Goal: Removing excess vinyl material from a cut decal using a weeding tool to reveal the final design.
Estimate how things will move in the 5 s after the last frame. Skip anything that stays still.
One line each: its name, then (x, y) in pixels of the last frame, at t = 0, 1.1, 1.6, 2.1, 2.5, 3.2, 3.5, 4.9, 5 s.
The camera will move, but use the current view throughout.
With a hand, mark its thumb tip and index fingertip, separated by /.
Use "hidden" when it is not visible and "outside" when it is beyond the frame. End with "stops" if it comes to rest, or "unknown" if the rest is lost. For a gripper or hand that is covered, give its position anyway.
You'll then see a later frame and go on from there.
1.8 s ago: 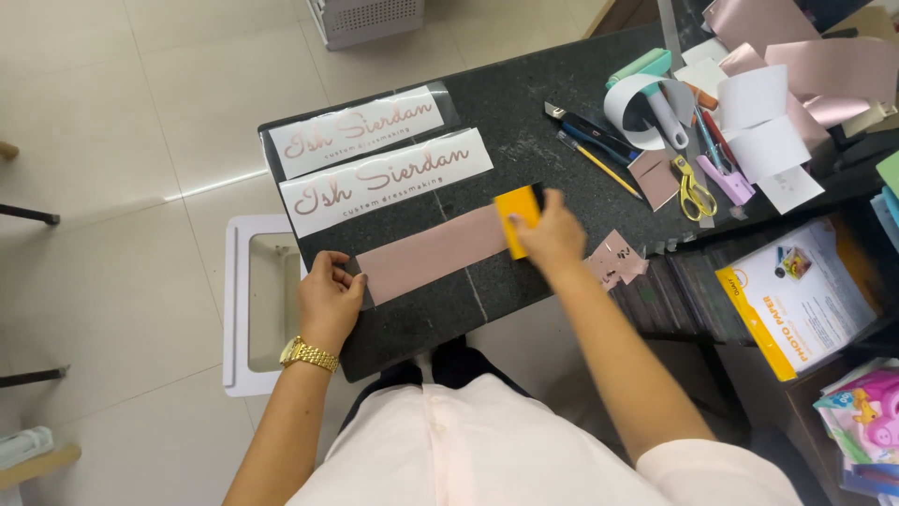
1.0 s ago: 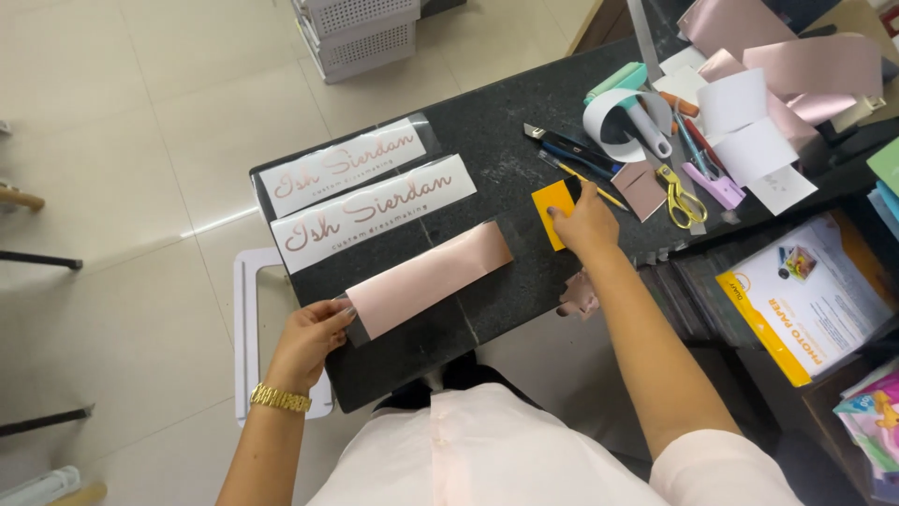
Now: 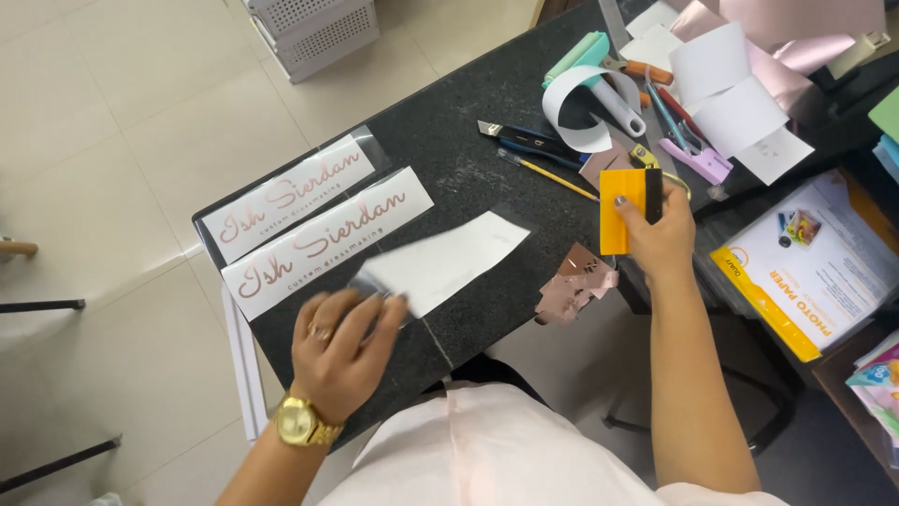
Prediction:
rose-gold vinyl decal strip with white underside: (447, 263) (414, 289) (384, 287) (388, 287) (392, 282) (399, 274) (403, 269) (347, 325) (345, 329)
yellow squeegee: (629, 211) (545, 205) (546, 212) stops
left hand: (411, 300)/(400, 302) (357, 354)/(357, 350) (342, 360)/(308, 343) (359, 353)/(340, 331) (360, 348)/(347, 333) (377, 349)/(364, 329) (380, 348)/(367, 329) (275, 379)/(265, 355) (268, 382)/(263, 364)
right hand: (619, 200)/(651, 185) (539, 204)/(562, 164) (362, 345)/(351, 340) (359, 360)/(356, 339) (371, 361)/(360, 344) (366, 343)/(366, 340) (374, 339)/(379, 343) (554, 187)/(549, 197) (560, 183)/(557, 195)

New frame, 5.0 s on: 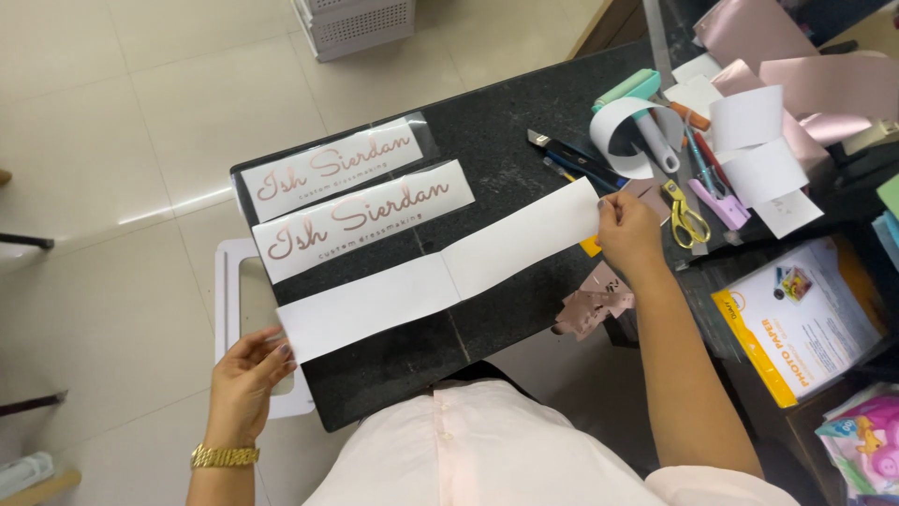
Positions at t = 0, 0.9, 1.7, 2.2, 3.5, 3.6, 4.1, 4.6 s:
rose-gold vinyl decal strip with white underside: (368, 308) (339, 327) (375, 386) (371, 373) (445, 285) stops
white backing paper strip: (523, 238) (742, 172) (691, 160) (691, 182) stops
blue and black utility knife: (576, 159) (576, 159) (576, 159) (576, 159) (582, 118) (601, 97) (501, 298) (464, 350)
left hand: (285, 348)/(280, 329) (247, 381)/(247, 357) (237, 444)/(269, 424) (260, 462)/(346, 324) (375, 355)/(370, 344) (367, 351)/(371, 343) (358, 341)/(366, 343) (365, 340)/(363, 343)
right hand: (605, 202)/(597, 212) (743, 230)/(749, 223) (682, 198)/(676, 203) (376, 359)/(374, 356) (597, 146)/(598, 114) (608, 123)/(612, 88) (515, 336)/(507, 277) (490, 383)/(466, 345)

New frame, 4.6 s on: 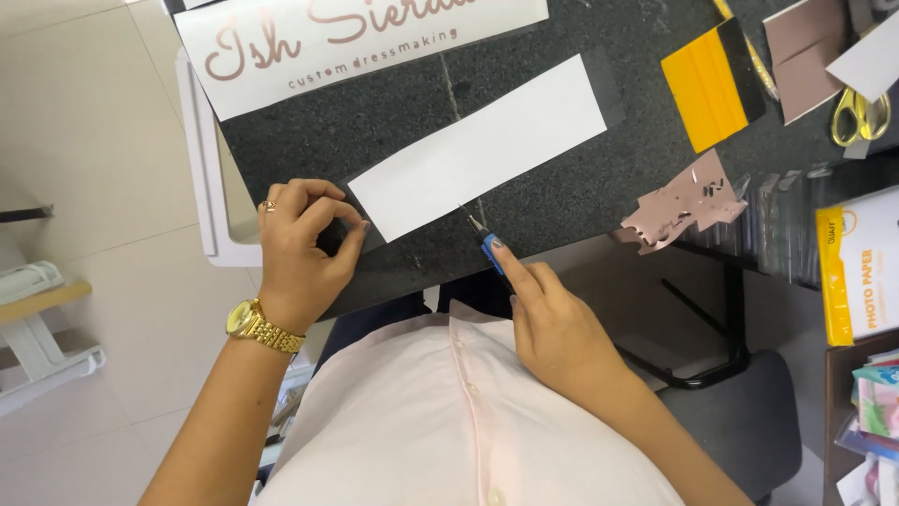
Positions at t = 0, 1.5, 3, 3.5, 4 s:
blue and black utility knife: (494, 254) (454, 248) (454, 249) (455, 252) (549, 197)
left hand: (359, 220)/(357, 224) (398, 220)/(425, 183) (400, 222)/(425, 182) (399, 224)/(424, 184) (397, 227)/(420, 189)
right hand: (522, 299)/(497, 247) (488, 303)/(460, 240) (485, 308)/(461, 238) (487, 312)/(461, 245) (533, 232)/(560, 171)

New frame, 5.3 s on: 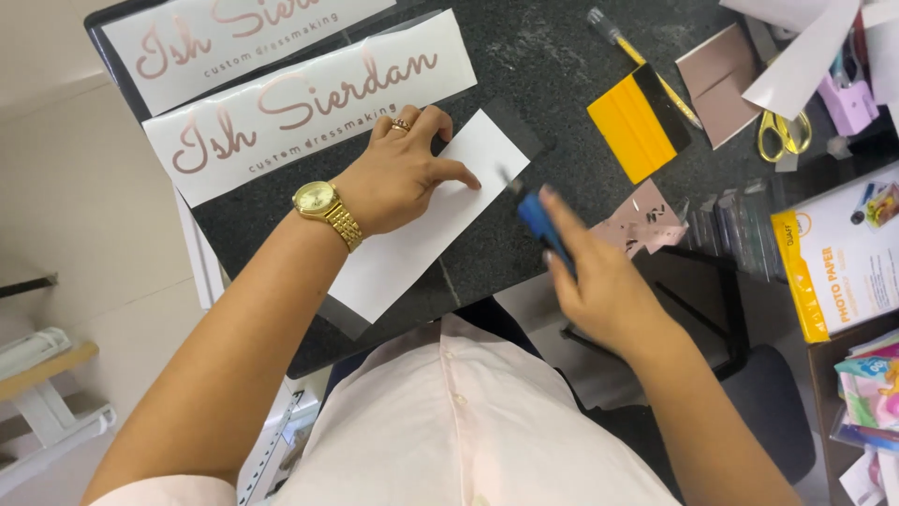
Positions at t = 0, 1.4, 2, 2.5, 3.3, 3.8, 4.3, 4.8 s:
rose-gold vinyl decal strip with white underside: (428, 225) (396, 200) (361, 242) (360, 227) (363, 231) (354, 237) (387, 237) (386, 241)
blue and black utility knife: (541, 225) (485, 129) (472, 163) (499, 164) (459, 224) (456, 224) (456, 225) (465, 228)
left hand: (444, 171)/(466, 185) (432, 231)/(436, 215) (501, 273)/(450, 232) (500, 258)/(446, 220) (487, 261)/(429, 212) (387, 237)/(421, 222) (398, 193)/(417, 179) (396, 192)/(421, 177)
right hand: (552, 255)/(542, 192) (489, 176)/(469, 149) (474, 214)/(460, 196) (498, 202)/(482, 179) (509, 263)/(460, 208) (506, 263)/(460, 207) (506, 263)/(456, 208) (516, 270)/(463, 213)

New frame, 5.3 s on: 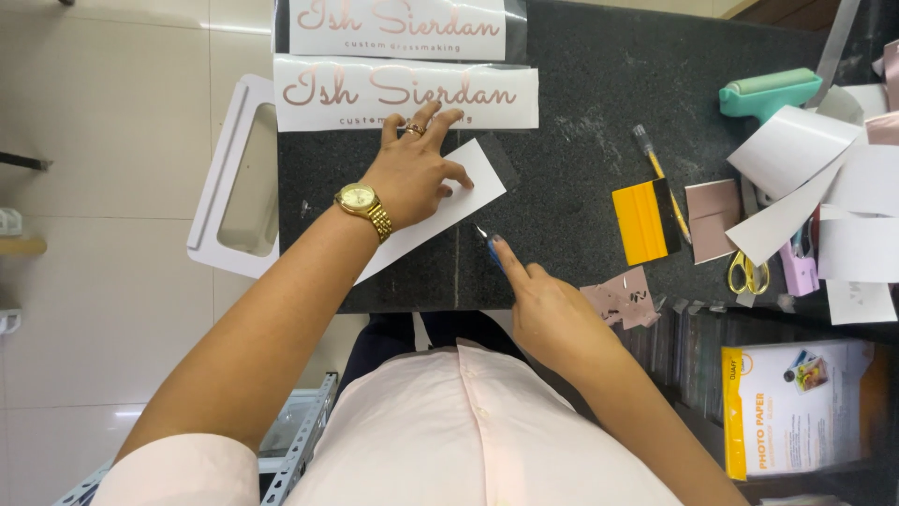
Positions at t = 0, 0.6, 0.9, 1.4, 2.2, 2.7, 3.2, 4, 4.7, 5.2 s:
rose-gold vinyl decal strip with white underside: (414, 229) (529, 224) (560, 192) (560, 180) stops
blue and black utility knife: (497, 254) (617, 260) (615, 241) (601, 178) (589, 168) (589, 167) (593, 163) (588, 170) (587, 180) (586, 190)
left hand: (443, 195)/(464, 187) (540, 181)/(549, 162) (565, 150)/(573, 127) (558, 175)/(563, 122) (550, 176)/(567, 121) stops
right hand: (530, 301)/(501, 241) (612, 303)/(635, 242) (614, 289)/(633, 230) (602, 238)/(610, 180) (587, 227)/(601, 174) (587, 226)/(599, 172) (605, 222)/(604, 162) (595, 226)/(601, 167) (595, 236)/(599, 178) (591, 251)/(599, 190)

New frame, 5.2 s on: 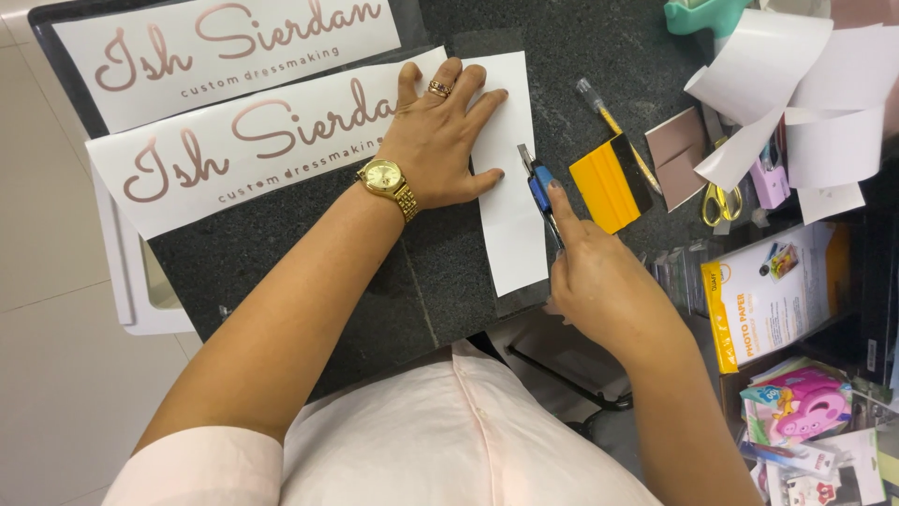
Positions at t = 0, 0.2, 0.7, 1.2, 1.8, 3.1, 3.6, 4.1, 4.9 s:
rose-gold vinyl decal strip with white underside: (507, 174) (507, 174) (507, 174) (507, 174) (507, 174) (507, 174) (507, 174) (504, 188) (477, 191)
blue and black utility knife: (542, 191) (543, 198) (545, 215) (545, 229) (547, 246) (553, 283) (552, 287) (612, 245) (562, 163)
left hand: (502, 175)/(501, 95) (503, 175)/(500, 96) (504, 176)/(501, 95) (501, 175)/(500, 95) (502, 175)/(501, 95) (500, 174)/(499, 96) (500, 175)/(499, 94) (492, 187)/(522, 106) (471, 205)/(481, 118)
right hand: (565, 263)/(556, 184) (564, 274)/(559, 191) (564, 282)/(558, 206) (569, 297)/(558, 221) (574, 316)/(561, 240) (578, 350)/(564, 280) (578, 358)/(564, 288) (616, 303)/(628, 238) (510, 216)/(495, 206)

